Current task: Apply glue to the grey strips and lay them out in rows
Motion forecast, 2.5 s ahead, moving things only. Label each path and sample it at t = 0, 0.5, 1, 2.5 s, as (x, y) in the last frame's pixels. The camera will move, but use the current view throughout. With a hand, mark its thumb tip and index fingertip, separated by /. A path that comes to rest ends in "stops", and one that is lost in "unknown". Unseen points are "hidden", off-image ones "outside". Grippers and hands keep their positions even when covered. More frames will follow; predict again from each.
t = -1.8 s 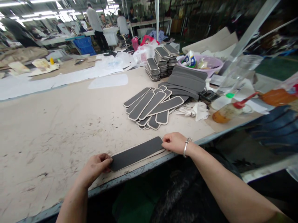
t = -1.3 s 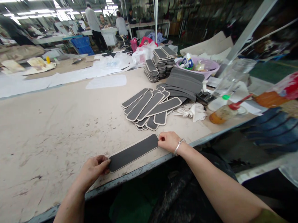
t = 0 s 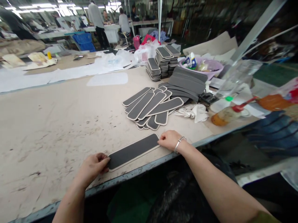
left hand: (111, 158)/(106, 165) (112, 158)/(106, 164) (108, 159)/(107, 163) (117, 156)/(116, 145)

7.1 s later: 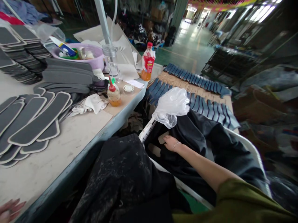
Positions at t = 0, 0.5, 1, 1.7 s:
right hand: (164, 143)/(161, 140) (157, 141)/(158, 137) (157, 137)/(157, 135) (166, 135)/(168, 134)

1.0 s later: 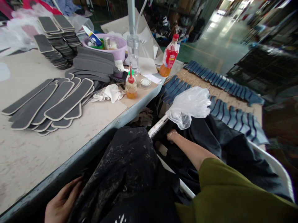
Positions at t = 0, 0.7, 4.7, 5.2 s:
right hand: (166, 136)/(166, 134) (176, 136)/(178, 135) (2, 200)/outside outside

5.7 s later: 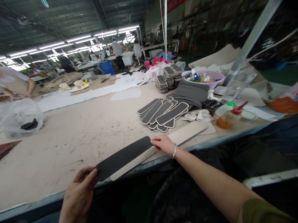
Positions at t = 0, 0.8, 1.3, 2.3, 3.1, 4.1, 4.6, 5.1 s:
dark grey strip: (125, 158) (133, 162) (136, 160) (135, 162) (132, 162) (135, 160) (133, 161) hidden
right hand: (151, 142)/(150, 144) (152, 147)/(156, 151) (152, 147)/(156, 151) (153, 147)/(156, 150) (133, 168)/(129, 155) (145, 163)/(145, 147) (146, 160)/(146, 145) (167, 150)/(165, 133)

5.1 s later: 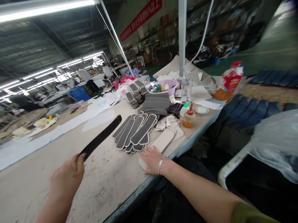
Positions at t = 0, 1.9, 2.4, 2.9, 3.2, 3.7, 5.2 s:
beige backing piece: (158, 145) hidden (104, 200) (117, 190) (115, 192) (110, 198) (110, 198)

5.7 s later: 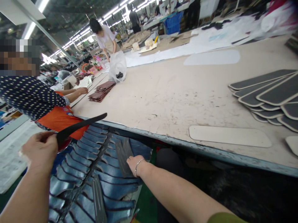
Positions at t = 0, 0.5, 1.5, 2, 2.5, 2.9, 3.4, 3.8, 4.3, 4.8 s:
dark grey strip: (91, 145) (90, 131) (100, 165) (108, 170) (186, 139) (240, 126) (224, 132) stops
bunch of grey strips: (125, 155) (124, 157) (126, 155) (129, 164) hidden hidden hidden hidden hidden hidden
right hand: (133, 174)/(127, 163) (130, 167)/(123, 160) (123, 163)/(119, 151) (144, 131)/(136, 140) (252, 127)/(245, 128) (291, 119)/(283, 119) (268, 137)/(266, 126) (266, 137)/(267, 128) (267, 137)/(266, 130) (265, 137)/(265, 130)

